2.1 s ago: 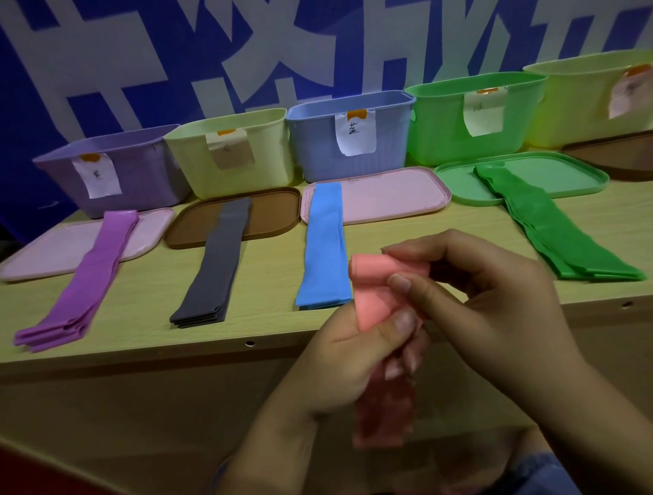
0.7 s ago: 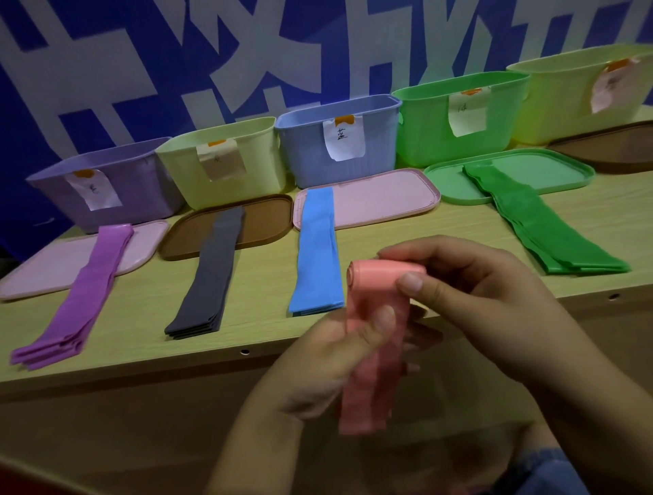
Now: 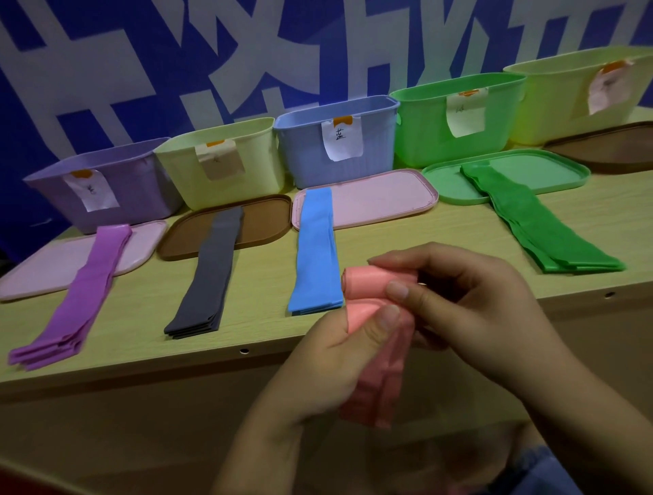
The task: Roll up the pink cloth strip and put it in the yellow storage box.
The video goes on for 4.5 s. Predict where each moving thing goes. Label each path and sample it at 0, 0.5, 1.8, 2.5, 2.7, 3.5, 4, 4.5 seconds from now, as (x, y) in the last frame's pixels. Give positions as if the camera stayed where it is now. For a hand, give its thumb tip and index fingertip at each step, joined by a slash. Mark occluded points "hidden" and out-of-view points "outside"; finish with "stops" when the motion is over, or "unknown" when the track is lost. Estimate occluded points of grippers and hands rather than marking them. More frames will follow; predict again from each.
pink cloth strip: (382, 332) (383, 344) (382, 327) (385, 344) (395, 310) (405, 313) (404, 320) (391, 324)
left hand: (404, 303)/(423, 322) (376, 288)/(421, 323) (384, 287)/(414, 343) (401, 319)/(426, 305) (402, 303)/(400, 304) (417, 300)/(404, 303) (410, 306)/(415, 310) (392, 301)/(400, 306)
right hand: (394, 290)/(376, 270) (390, 296)/(369, 282) (392, 298)/(373, 267) (393, 297)/(371, 294) (431, 250)/(400, 264) (423, 262)/(407, 245) (405, 279)/(399, 247) (398, 283)/(384, 249)

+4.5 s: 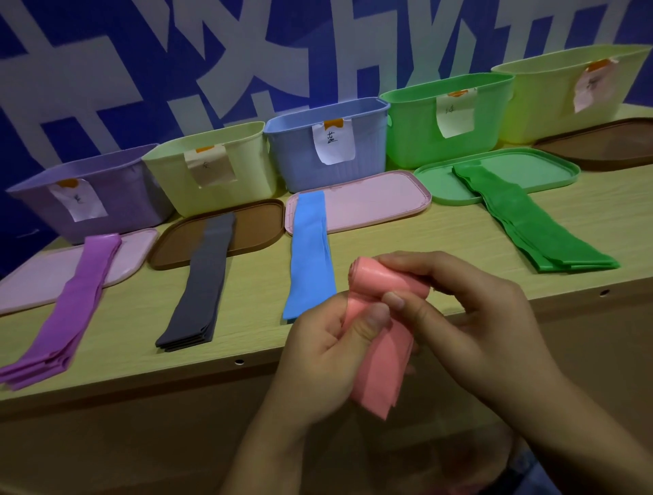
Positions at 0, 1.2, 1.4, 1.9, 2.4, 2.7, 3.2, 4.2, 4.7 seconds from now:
pink cloth strip: (388, 332) (387, 325) (391, 326) (393, 298) (385, 298) (386, 316) (394, 281) (386, 283) (384, 284)
left hand: (388, 309)/(396, 313) (368, 282)/(441, 309) (388, 304)/(421, 318) (406, 322)/(423, 343) (376, 282)/(402, 349) (389, 293)/(414, 332) (397, 301)/(401, 302) (376, 286)/(393, 302) (351, 254)/(382, 298)
right hand: (394, 290)/(378, 256) (411, 269)/(368, 268) (403, 280)/(369, 269) (390, 276)/(388, 240) (374, 316)/(364, 273) (389, 284)/(363, 286) (405, 278)/(385, 245) (395, 280)/(378, 256) (379, 299)/(373, 262)

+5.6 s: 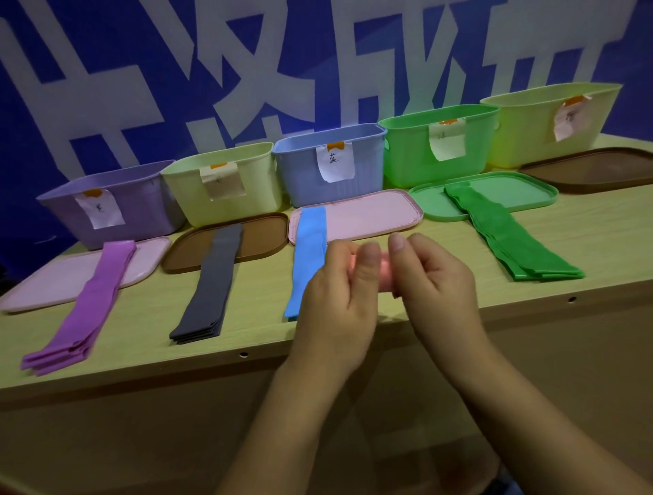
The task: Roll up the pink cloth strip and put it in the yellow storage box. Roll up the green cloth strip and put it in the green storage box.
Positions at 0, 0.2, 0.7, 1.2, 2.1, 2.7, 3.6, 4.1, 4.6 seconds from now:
pink cloth strip: (384, 272) (376, 263) (374, 165) (426, 43) (535, 88) (528, 150) (539, 51) hidden hidden
green cloth strip: (505, 233) (505, 233) (505, 233) (505, 233) (505, 233) (505, 233) (505, 233) (505, 233) (527, 203)
left hand: (385, 243)/(381, 261) (364, 231)/(366, 262) (362, 144)/(362, 171) (414, 32)/(416, 62) (548, 93)/(533, 91) (532, 146)/(523, 145) (471, 90)/(465, 98) (452, 193)/(462, 213) (441, 161)/(458, 181)
right hand: (394, 237)/(396, 275) (387, 241)/(404, 270) (371, 160)/(375, 165) (428, 56)/(428, 53) (577, 58)/(583, 54) (587, 76)/(588, 73) (503, 108)/(506, 103) (502, 196)/(506, 187) (490, 164)/(493, 149)

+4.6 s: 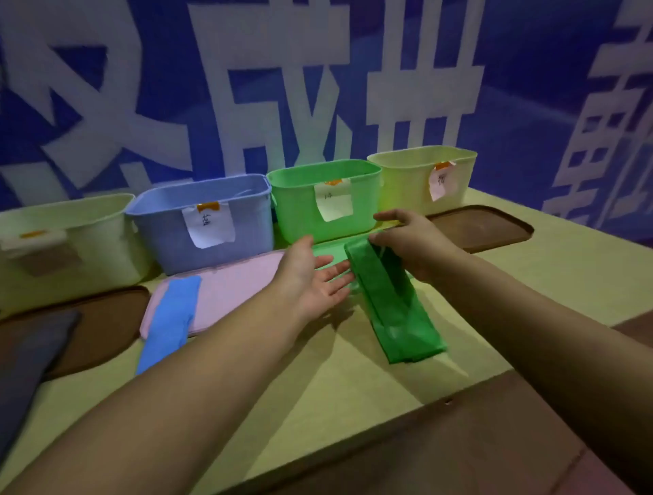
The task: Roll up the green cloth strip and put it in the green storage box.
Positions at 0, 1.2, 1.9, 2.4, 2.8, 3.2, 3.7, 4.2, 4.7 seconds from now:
green cloth strip: (396, 301) outside outside outside outside outside outside outside outside
left hand: (317, 236)/(338, 254) (203, 433)/(121, 342) (172, 455)/(149, 433) outside/(105, 489) (119, 489)/(125, 487) (108, 464)/(117, 494) (106, 472)/(126, 484) outside outside/(132, 475)
right hand: (367, 239)/(371, 220) (211, 358)/(195, 355) (163, 451)/(156, 431) (171, 441)/(147, 451) (169, 457)/(146, 459) (162, 464)/(161, 465) (165, 457)/(164, 461) (176, 455)/(171, 450) (169, 472)/(158, 462)

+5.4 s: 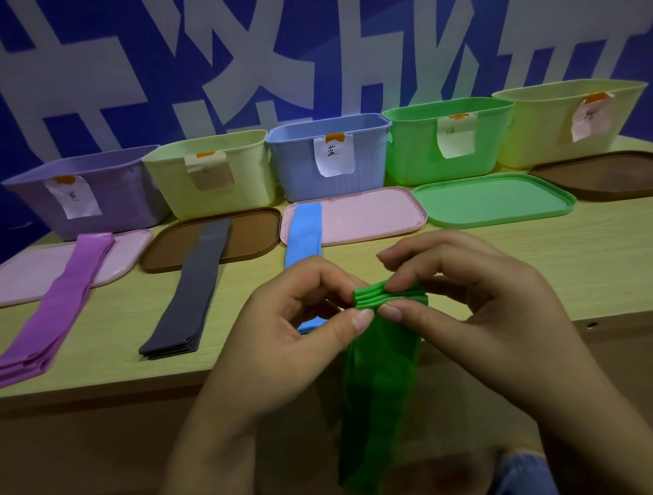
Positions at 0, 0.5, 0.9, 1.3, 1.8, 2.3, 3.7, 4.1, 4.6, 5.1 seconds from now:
left hand: (369, 316)/(367, 304) (344, 302)/(360, 310) (345, 297)/(360, 307) (347, 301)/(365, 302) (346, 299)/(363, 300) (373, 326)/(368, 306) (340, 308)/(359, 318) (346, 304)/(367, 308) (345, 302)/(372, 305) (345, 304)/(371, 311)
right hand: (390, 304)/(385, 289) (383, 306)/(381, 305) (381, 307)/(382, 306) (382, 305)/(383, 305) (380, 303)/(382, 303) (380, 304)/(381, 301) (389, 313)/(393, 313) (387, 316)/(391, 309) (389, 313)/(393, 308) (388, 318)/(390, 308)

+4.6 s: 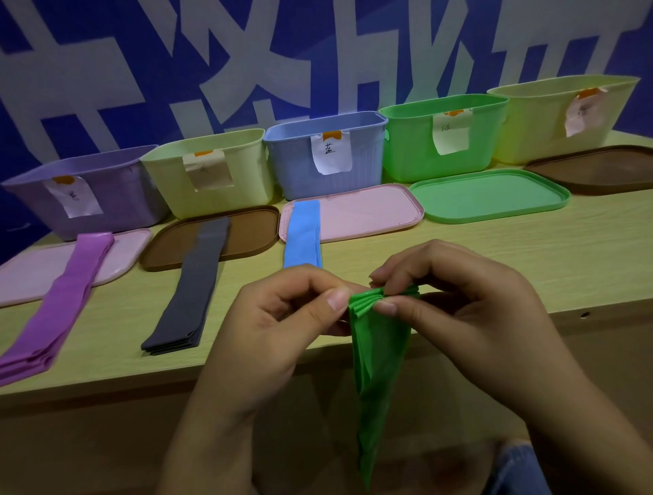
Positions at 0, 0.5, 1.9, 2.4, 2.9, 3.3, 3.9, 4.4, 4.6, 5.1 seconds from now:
green cloth strip: (377, 367) (377, 376) (370, 372) (357, 379) (347, 383) (359, 368) (339, 374) (341, 381) (358, 385) (370, 385)
left hand: (343, 292)/(369, 295) (343, 294)/(368, 301) (413, 306)/(417, 296) (389, 263)/(428, 301) (336, 273)/(344, 284) (353, 274)/(392, 264) (333, 252)/(389, 337) (351, 275)/(395, 337) (363, 288)/(399, 299) (368, 283)/(410, 301)
right hand: (386, 301)/(390, 297) (385, 306)/(386, 297) (322, 243)/(331, 235) (345, 242)/(362, 242) (372, 287)/(348, 266) (369, 271)/(353, 261) (368, 285)/(347, 271) (384, 251)/(345, 260) (365, 295)/(332, 298) (346, 277)/(336, 273)

